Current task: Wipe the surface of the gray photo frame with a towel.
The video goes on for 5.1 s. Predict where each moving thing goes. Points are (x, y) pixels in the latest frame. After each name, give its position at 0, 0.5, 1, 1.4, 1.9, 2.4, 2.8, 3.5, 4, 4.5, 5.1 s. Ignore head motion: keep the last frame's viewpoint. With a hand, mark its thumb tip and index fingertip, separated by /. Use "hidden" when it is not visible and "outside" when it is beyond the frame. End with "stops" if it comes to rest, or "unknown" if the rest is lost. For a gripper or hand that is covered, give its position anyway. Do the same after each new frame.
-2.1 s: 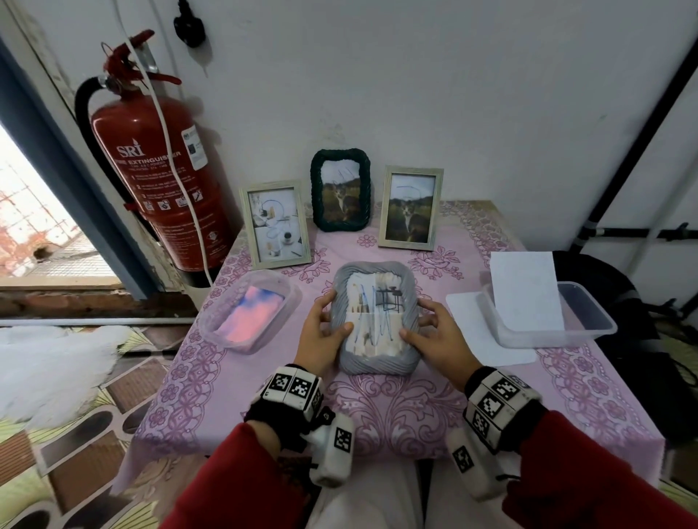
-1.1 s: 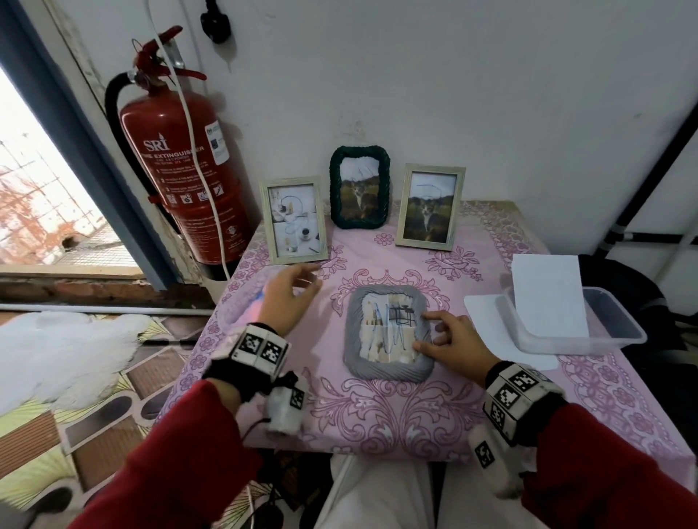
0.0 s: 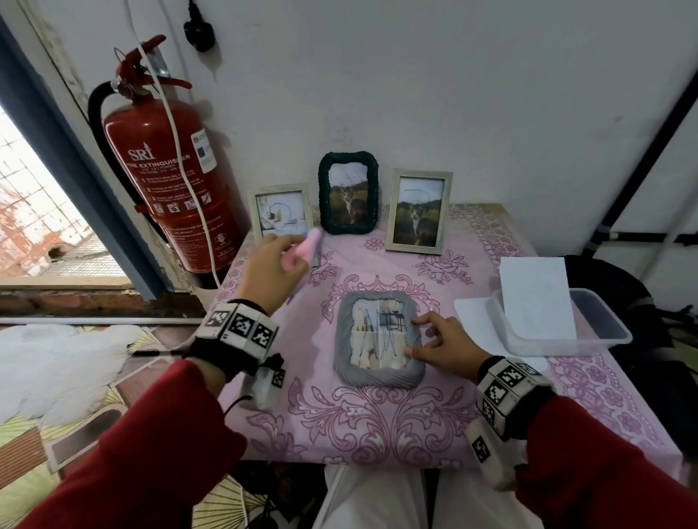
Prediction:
pink and blue towel: (302, 250) (390, 328) (385, 329) (381, 330) (380, 329) (375, 332) (390, 342) (374, 344) (378, 310) (372, 317) (369, 310)
left hand: (302, 257)/(302, 233) (376, 320)/(382, 319) (375, 361)/(370, 303) (362, 372)/(356, 304) (363, 372)/(357, 302) (363, 373)/(358, 302) (362, 372)/(357, 302) (364, 373)/(359, 302) (364, 372)/(359, 301) (364, 373)/(358, 300) (364, 372)/(354, 296)
right hand: (407, 350)/(413, 323) (409, 349)/(414, 322) (411, 346)/(412, 318) (378, 324)/(381, 296) (375, 333)/(372, 321) (375, 333)/(366, 331) (399, 355)/(382, 350) (373, 344)/(360, 338) (380, 310)/(371, 306) (376, 321)/(362, 312) (372, 311)/(364, 302)

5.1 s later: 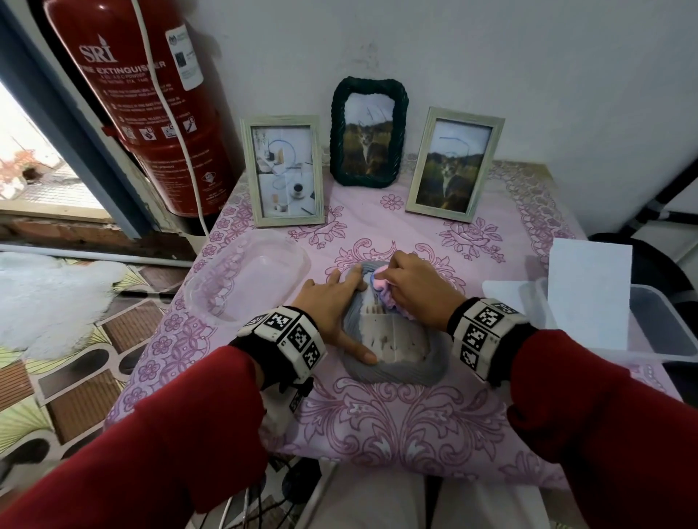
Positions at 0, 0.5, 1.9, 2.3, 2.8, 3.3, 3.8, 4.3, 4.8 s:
pink and blue towel: (386, 292) (387, 323) (397, 350) (418, 339) (421, 347) (412, 368) (389, 361) (394, 316) (415, 364)
right hand: (386, 287)/(376, 275) (381, 316)/(365, 302) (390, 332)/(371, 324) (420, 331)/(404, 329) (424, 339)/(407, 338) (414, 357)/(390, 345) (384, 345)/(364, 336) (390, 305)/(378, 294) (395, 337)/(379, 314)

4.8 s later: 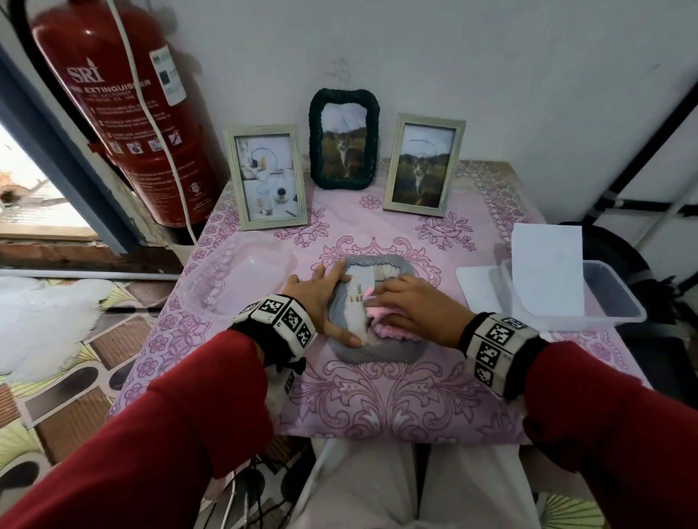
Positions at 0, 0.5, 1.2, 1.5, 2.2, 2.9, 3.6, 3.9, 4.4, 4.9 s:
pink and blue towel: (385, 316) (389, 312) (383, 296) (368, 290) (292, 235) (246, 280) (237, 287) stops
small clear plastic container: (237, 277) (237, 277) (237, 277) (237, 277) (237, 277) (237, 277) (242, 287) (240, 293) stops
left hand: (359, 345)/(346, 260) (360, 343)/(354, 290) (370, 293)/(359, 261) (349, 288)/(349, 255) (292, 251)/(301, 215) (246, 274)/(239, 252) (278, 293)/(279, 268) (303, 274)/(289, 246) (351, 300)/(329, 280) (357, 299)/(335, 270)
right hand: (377, 320)/(362, 302) (401, 304)/(394, 282) (397, 294)/(389, 265) (411, 270)/(409, 256) (394, 306)/(411, 271) (394, 307)/(411, 272) (394, 306)/(411, 272) (395, 306)/(410, 273) (396, 303)/(413, 274) (405, 301)/(417, 284)

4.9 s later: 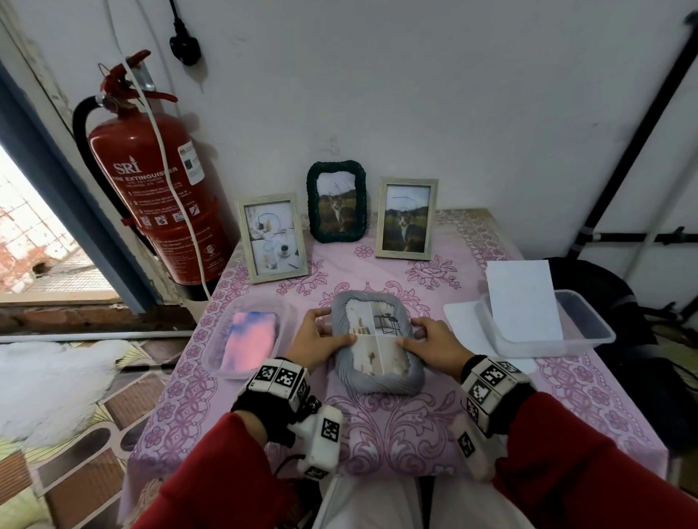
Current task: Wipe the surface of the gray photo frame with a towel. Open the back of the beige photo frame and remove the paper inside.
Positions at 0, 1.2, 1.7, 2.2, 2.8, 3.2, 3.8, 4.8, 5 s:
gray woven photo frame: (376, 341) (436, 263) (487, 187) (506, 181) (475, 201) (474, 206) (474, 211) (476, 206) (479, 203)
left hand: (353, 337)/(333, 313) (403, 254)/(392, 227) (457, 180)/(447, 153) (482, 178)/(475, 152) (468, 213)/(447, 188) (468, 221)/(445, 190) (467, 225)/(445, 194) (467, 209)/(463, 184) (452, 197)/(458, 174)
right hand: (397, 337)/(408, 321) (476, 236)/(481, 219) (535, 154)/(542, 149) (545, 149)/(545, 147) (506, 177)/(506, 174) (505, 180)/(507, 180) (505, 189)/(514, 184) (518, 177)/(521, 166) (503, 167)/(504, 154)

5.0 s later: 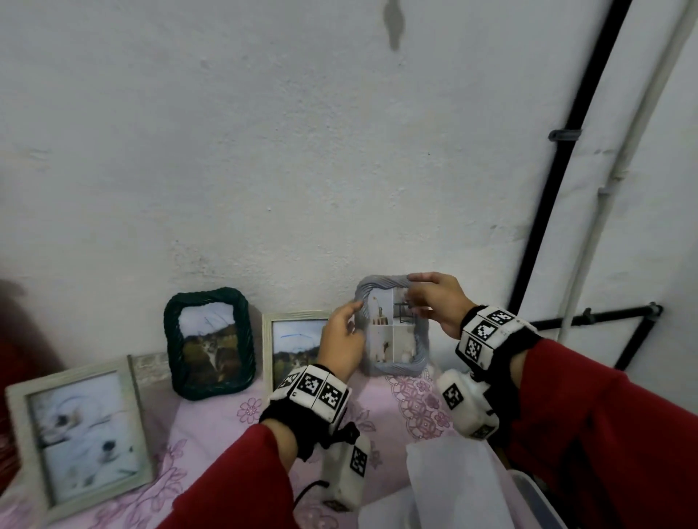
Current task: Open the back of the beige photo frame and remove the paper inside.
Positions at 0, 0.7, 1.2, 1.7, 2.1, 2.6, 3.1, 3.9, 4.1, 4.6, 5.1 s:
beige photo frame with cat picture: (299, 356) (298, 364) (286, 378) (271, 407) (286, 503) outside outside outside outside outside outside
left hand: (354, 335)/(359, 301) (272, 363)/(254, 337) (255, 374)/(249, 348) (230, 389)/(230, 356) (235, 463)/(234, 413) outside/(214, 499) outside outside outside outside outside
right hand: (408, 294)/(407, 279) (330, 355)/(335, 335) (323, 359)/(328, 341) (327, 369)/(326, 342) (359, 432)/(349, 403) (335, 528)/(328, 489) outside/(289, 528) outside outside outside outside

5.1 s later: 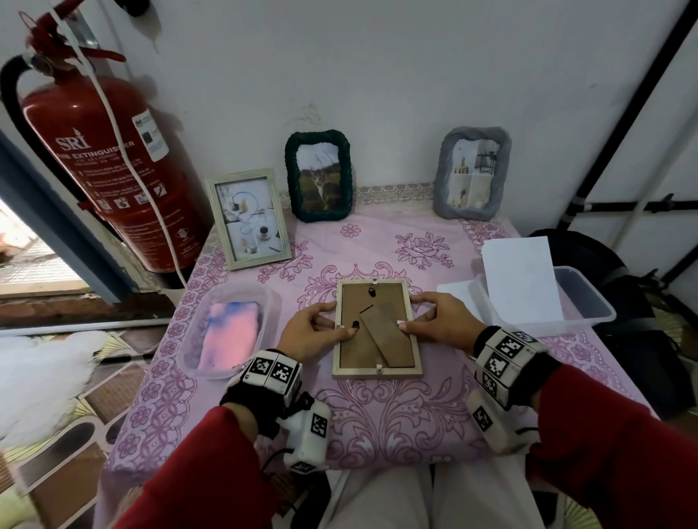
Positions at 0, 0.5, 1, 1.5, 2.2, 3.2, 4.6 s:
left hand: (349, 330)/(334, 305) (352, 322)/(337, 310) (352, 321)/(336, 308) (344, 316)/(336, 309) (341, 316)/(338, 307) (374, 380)/(384, 349) (367, 381)/(363, 372)
right hand: (398, 325)/(406, 300) (397, 319)/(406, 296) (397, 320)/(407, 301) (400, 317)/(410, 305) (408, 314)/(413, 308) (376, 287)/(381, 276) (387, 284)/(380, 278)

